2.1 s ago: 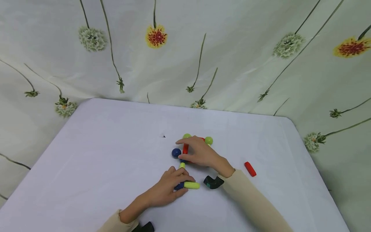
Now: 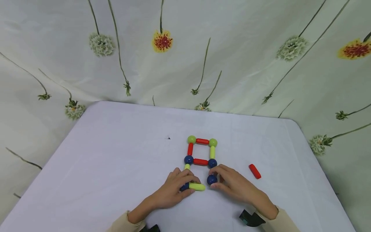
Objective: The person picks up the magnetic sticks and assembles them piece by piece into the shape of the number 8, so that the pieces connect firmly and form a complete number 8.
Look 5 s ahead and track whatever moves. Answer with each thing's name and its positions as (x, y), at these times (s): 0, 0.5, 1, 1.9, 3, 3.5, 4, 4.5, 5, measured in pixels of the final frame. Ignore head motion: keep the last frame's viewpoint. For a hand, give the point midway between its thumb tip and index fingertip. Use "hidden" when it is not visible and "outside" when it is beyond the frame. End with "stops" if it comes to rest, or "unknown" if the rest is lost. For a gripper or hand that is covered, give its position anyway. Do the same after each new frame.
blue magnetic ball: (212, 180) (210, 187) stops
red magnetic stick: (255, 171) (255, 171) (255, 171) (254, 170) (229, 173) (219, 176) (213, 177) stops
right hand: (202, 181) (200, 188) (211, 174) (241, 167) (217, 172) (209, 175) (203, 177) stops

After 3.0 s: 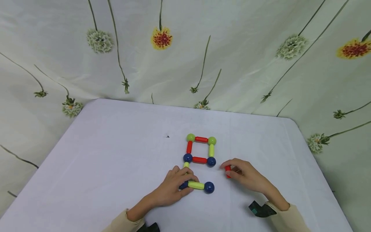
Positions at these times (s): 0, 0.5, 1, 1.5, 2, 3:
red magnetic stick: (228, 171) (218, 175) (212, 176) (211, 175) (211, 173) (210, 172)
right hand: (216, 170) (209, 173) (202, 175) stops

